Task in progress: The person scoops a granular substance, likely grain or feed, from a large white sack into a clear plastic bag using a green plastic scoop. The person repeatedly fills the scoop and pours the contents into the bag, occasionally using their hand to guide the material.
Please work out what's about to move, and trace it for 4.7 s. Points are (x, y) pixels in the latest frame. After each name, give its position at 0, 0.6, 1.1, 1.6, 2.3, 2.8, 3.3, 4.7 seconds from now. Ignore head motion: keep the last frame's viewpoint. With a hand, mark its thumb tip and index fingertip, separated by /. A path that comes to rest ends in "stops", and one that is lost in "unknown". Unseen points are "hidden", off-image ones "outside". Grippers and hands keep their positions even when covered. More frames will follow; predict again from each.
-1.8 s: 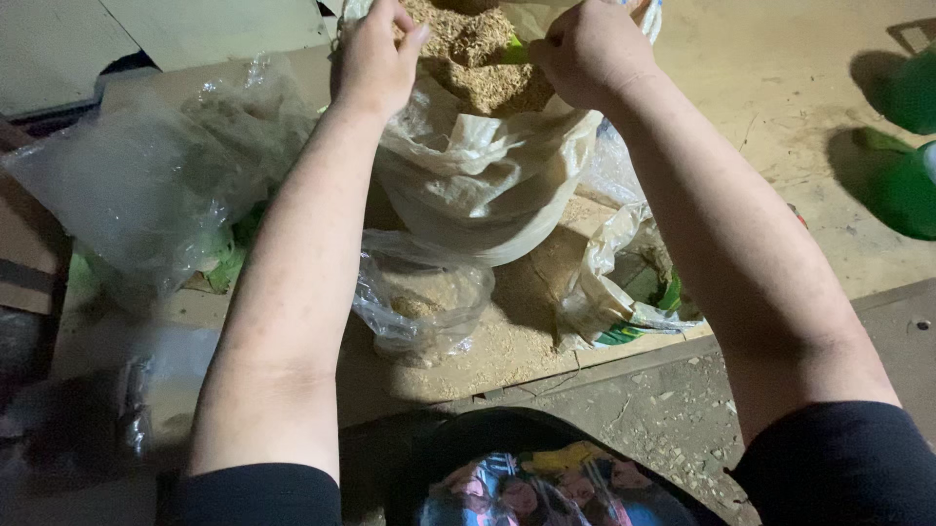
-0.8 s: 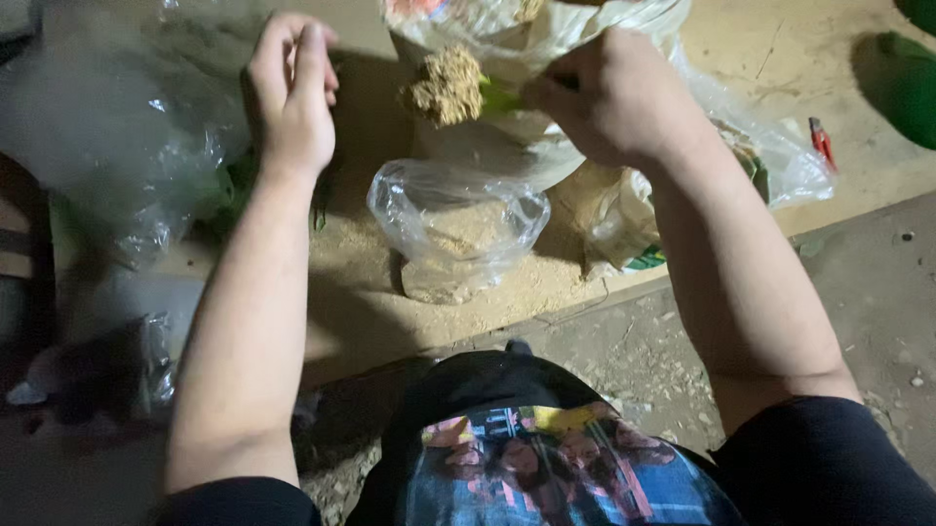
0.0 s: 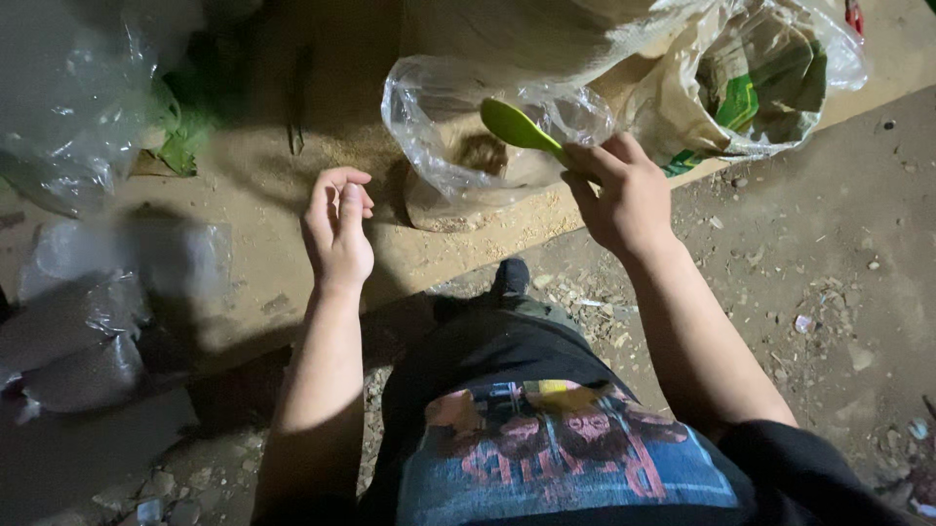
green plastic scoop: (529, 133) outside outside outside outside outside outside (530, 114)
left hand: (354, 185)/(365, 182) (417, 81)/(407, 77) outside outside outside outside unknown
right hand: (567, 176)/(567, 148) outside outside outside outside outside outside (567, 147)/(585, 137)

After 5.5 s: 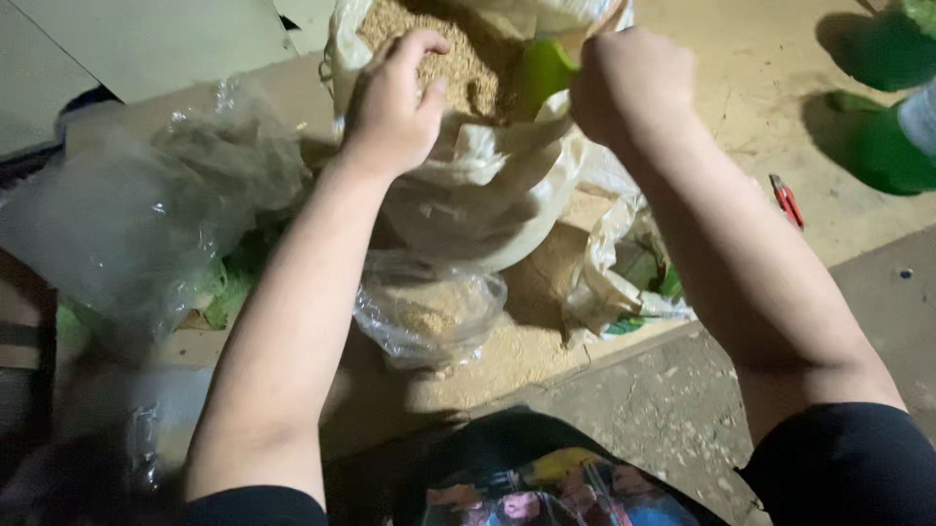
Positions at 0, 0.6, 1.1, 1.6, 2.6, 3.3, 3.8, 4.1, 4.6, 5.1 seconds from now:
green plastic scoop: (547, 69) (534, 61) (528, 79) (520, 35) (411, 152) (385, 292) (400, 303) (402, 298) (478, 105) (422, 14)
left hand: (438, 85)/(438, 48) (499, 103)/(469, 38) (500, 63)/(478, 26) unknown
right hand: (595, 75)/(604, 85) (550, 73)/(553, 70) (547, 75)/(553, 69) (537, 34)/(553, 34) (452, 148)/(456, 140) (408, 314)/(411, 305) (433, 338)/(436, 328) (435, 343)/(442, 331) (521, 171)/(537, 165) (459, 30)/(463, 27)

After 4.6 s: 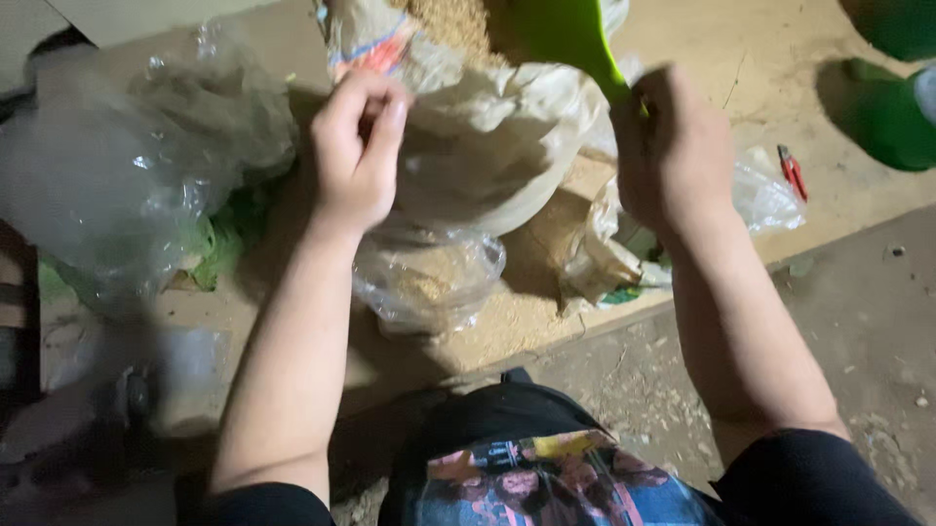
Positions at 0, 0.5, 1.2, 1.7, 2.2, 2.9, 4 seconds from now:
green plastic scoop: (579, 35) outside (504, 12) (515, 17) (533, 24) outside (436, 73)
left hand: (397, 105)/(402, 107) (453, 45)/outside (487, 36)/outside (493, 30)/outside (500, 19)/outside outside (324, 74)/(320, 82)
right hand: (617, 110)/(636, 103) outside (521, 18)/outside (526, 17)/(513, 16) (538, 23)/(541, 23) outside (464, 66)/(467, 66)

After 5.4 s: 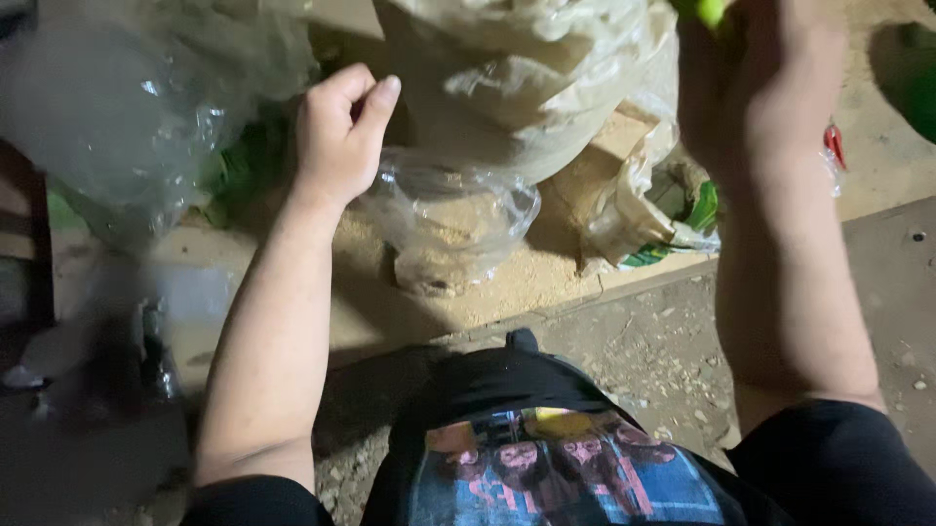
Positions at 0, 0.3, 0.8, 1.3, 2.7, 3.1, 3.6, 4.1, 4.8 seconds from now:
green plastic scoop: (705, 9) outside outside (592, 9) outside outside outside outside outside
left hand: (394, 81)/(375, 106) outside (535, 38)/outside (553, 9)/outside (547, 7)/outside (537, 6)/outside (535, 1)/outside outside outside
right hand: (686, 28)/(701, 9) outside outside (608, 3)/(606, 5) outside/(615, 2) outside outside outside outside

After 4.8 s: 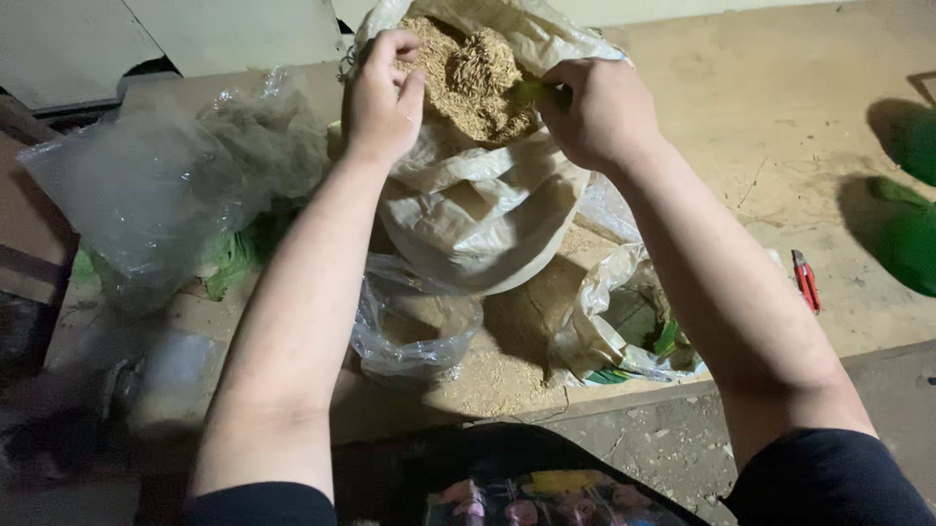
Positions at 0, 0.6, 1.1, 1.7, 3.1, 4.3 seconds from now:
green plastic scoop: (518, 86) (368, 208) (342, 300) (352, 304) (464, 67) (485, 96)
left hand: (419, 72)/(413, 41) (275, 186)/(279, 163) (252, 290)/(255, 274) (258, 317)/(255, 301) (420, 111)/(404, 48) (433, 95)/(407, 58)
right hand: (541, 97)/(543, 90) (403, 221)/(406, 202) (369, 317)/(373, 298) (394, 336)/(387, 317) (505, 107)/(501, 70) (504, 103)/(526, 115)

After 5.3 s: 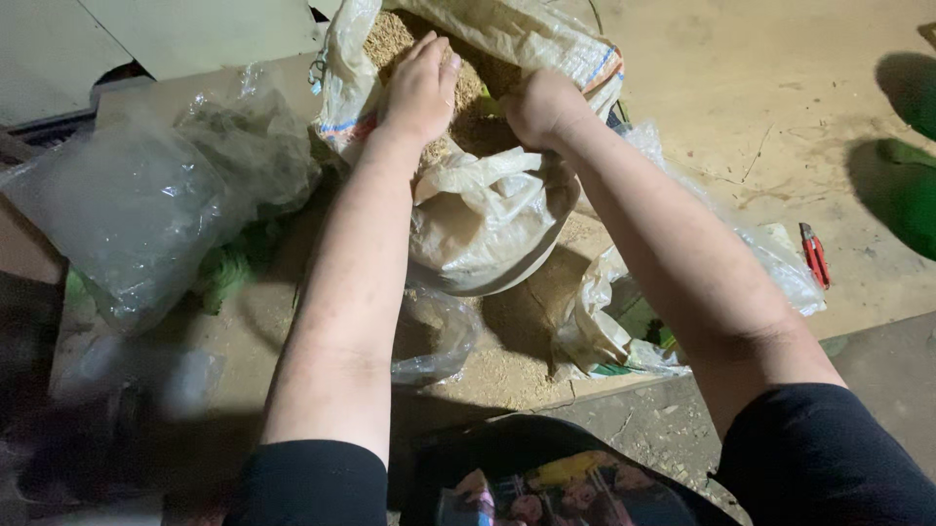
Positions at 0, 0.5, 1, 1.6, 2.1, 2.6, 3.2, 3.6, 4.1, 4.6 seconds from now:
green plastic scoop: (490, 105) (492, 61) (478, 63) (375, 125) (349, 249) (371, 303) (338, 258) (451, 110) (480, 108) (473, 99)
left hand: (451, 54)/(440, 35) (417, 26)/(411, 32) (370, 15)/(363, 23) (234, 100)/(246, 119) (178, 253)/(206, 264) (244, 302)/(262, 311) (223, 265)/(231, 267) (316, 137)/(314, 124) (429, 135)/(404, 61) (452, 133)/(415, 63)
right hand: (501, 99)/(520, 107) (512, 66)/(534, 71) (512, 62)/(513, 61) (412, 123)/(420, 118) (382, 255)/(383, 248) (386, 317)/(394, 308) (390, 311)/(382, 284) (497, 142)/(504, 130) (511, 125)/(516, 125) (495, 119)/(504, 113)

